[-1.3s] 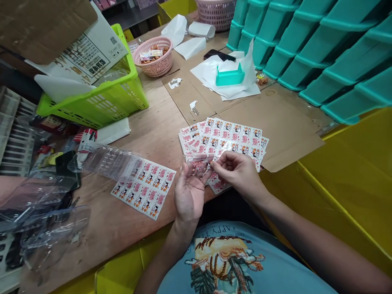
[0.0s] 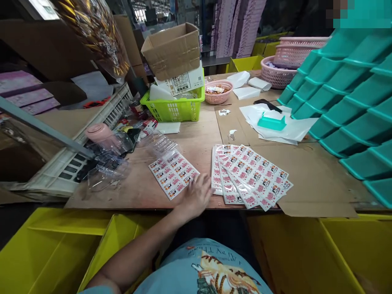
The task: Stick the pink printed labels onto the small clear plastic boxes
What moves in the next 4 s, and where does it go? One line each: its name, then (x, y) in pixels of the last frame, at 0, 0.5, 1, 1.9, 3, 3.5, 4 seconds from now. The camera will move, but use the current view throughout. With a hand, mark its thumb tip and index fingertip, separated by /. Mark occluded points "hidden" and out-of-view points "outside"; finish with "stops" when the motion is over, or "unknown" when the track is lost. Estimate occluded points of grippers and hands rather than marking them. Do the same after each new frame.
sheet of pink printed labels: (173, 174) (175, 173) (172, 173) (178, 194) (218, 169) (222, 171) (224, 158)
pink printed label: hidden hidden hidden hidden (214, 157) (215, 160) (227, 147)
left hand: (208, 186)/(207, 176) (178, 173)/(181, 175) (172, 168)/(172, 160) (180, 165)/(177, 168) (209, 165)/(212, 165) (214, 167)/(214, 165) (217, 170)/(219, 153)

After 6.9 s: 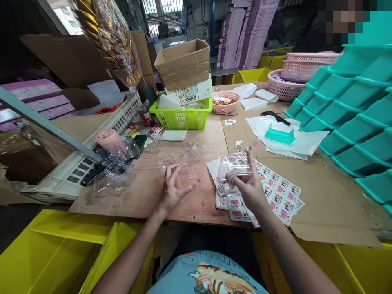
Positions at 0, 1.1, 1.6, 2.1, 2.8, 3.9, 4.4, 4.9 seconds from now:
sheet of pink printed labels: (222, 174) (222, 174) (222, 174) (222, 174) (222, 174) (222, 174) (238, 173) (230, 168)
small clear plastic box: (235, 167) (209, 176) (220, 183) (222, 183) (223, 184) (242, 180) hidden hidden
small clear plastic box: (183, 175) (178, 166) stops
small clear plastic box: (167, 165) (158, 158) stops
pink printed label: (252, 146) (239, 148) (226, 183) (224, 183) (225, 185) (242, 181) hidden hidden
left hand: (190, 181)/(184, 165) (205, 169)/(211, 168) (221, 185)/(224, 178) (224, 188)/(228, 183) (219, 182)/(226, 181) (244, 188)/(245, 184) (227, 173)/(221, 159) (225, 164)/(221, 163)
right hand: (229, 173)/(250, 151) (239, 174)/(241, 158) (240, 193)/(237, 190) (238, 191)/(235, 189) (236, 190)/(233, 190) (243, 189)/(249, 172) unknown

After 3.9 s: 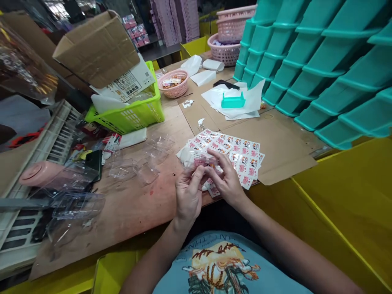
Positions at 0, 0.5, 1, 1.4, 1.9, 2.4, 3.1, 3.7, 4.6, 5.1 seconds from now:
sheet of pink printed labels: (200, 148) (206, 152) (194, 151) (198, 162) (203, 161) (204, 160) (182, 153) stops
small clear plastic box: (147, 170) (147, 170) (147, 170) (147, 170) (147, 170) (147, 170) (140, 171) (165, 176) (181, 163) (178, 169)
pink printed label: hidden hidden hidden hidden (193, 148) (191, 145) (193, 133) (177, 136) (208, 127) (206, 158)
left hand: (204, 168)/(205, 163) (195, 156)/(187, 145) (187, 150)/(186, 149) (187, 157)/(191, 156) (192, 157)/(191, 154) (201, 159)/(201, 142) (158, 184)/(146, 165) (154, 190)/(155, 169) (166, 168)/(182, 164) (178, 171)/(180, 161)

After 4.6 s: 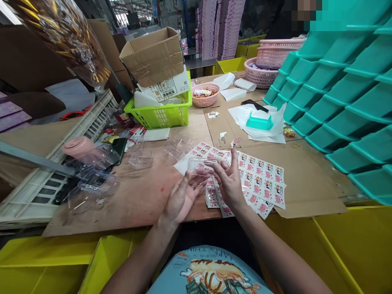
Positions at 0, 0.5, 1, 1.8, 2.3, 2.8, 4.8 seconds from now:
sheet of pink printed labels: (197, 159) (197, 159) (197, 159) (197, 159) (197, 159) (197, 159) (217, 176)
small clear plastic box: (201, 170) (197, 175) (205, 177) (203, 177) (204, 177) (207, 180) hidden
pink printed label: (235, 143) (228, 172) (209, 178) (206, 178) (206, 179) (210, 180) hidden
left hand: (188, 171)/(203, 171) (200, 177)/(202, 168) (210, 183)/(214, 177) (210, 184)/(212, 176) (209, 185)/(210, 176) (202, 177)/(210, 176) (205, 194)/(219, 186)
right hand: (215, 164)/(236, 148) (237, 175)/(237, 171) (221, 181)/(220, 178) (219, 180)/(218, 179) (218, 180)/(216, 180) (217, 180)/(216, 181) (234, 166)/(229, 159)

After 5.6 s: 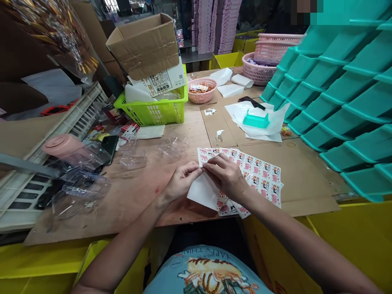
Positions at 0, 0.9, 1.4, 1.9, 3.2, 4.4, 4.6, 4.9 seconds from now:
sheet of pink printed labels: (210, 186) (212, 185) (211, 185) (214, 184) (203, 166) stops
small clear plastic box: (176, 146) (176, 146) (176, 146) (176, 146) (183, 153) (202, 177) stops
pink printed label: hidden (208, 159) (207, 160) (204, 154) (185, 107) (208, 180) stops
left hand: (205, 171)/(205, 177) (207, 170)/(206, 167) (205, 170)/(204, 168) (212, 173)/(216, 154) (193, 162)/(196, 156) (204, 183)/(204, 172) stops
right hand: (205, 170)/(199, 169) (211, 159)/(210, 164) (212, 159)/(212, 163) (214, 161)/(205, 161) (198, 150)/(184, 122) (229, 209)/(215, 186) (226, 206)/(215, 185) (224, 204)/(214, 184)

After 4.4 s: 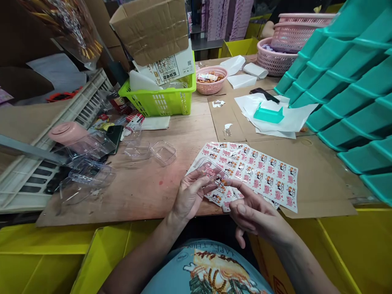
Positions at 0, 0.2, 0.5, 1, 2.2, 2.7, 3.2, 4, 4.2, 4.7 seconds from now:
sheet of pink printed labels: (209, 161) (209, 161) (209, 161) (209, 161) (209, 161) (197, 170) (194, 169) (218, 180) stops
small clear plastic box: (209, 172) (210, 171) (210, 172) (210, 172) (219, 173) hidden hidden hidden hidden hidden
left hand: (211, 178)/(211, 166) (212, 178)/(212, 165) (211, 178)/(211, 168) (211, 178)/(212, 168) (208, 167)/(211, 166) (206, 169)/(201, 151) (202, 178)/(204, 178) (214, 161)/(214, 161) stops
right hand: (238, 207)/(223, 182) (235, 204)/(223, 181) (233, 201)/(222, 180) (232, 198)/(223, 180) (233, 197)/(228, 171) unknown

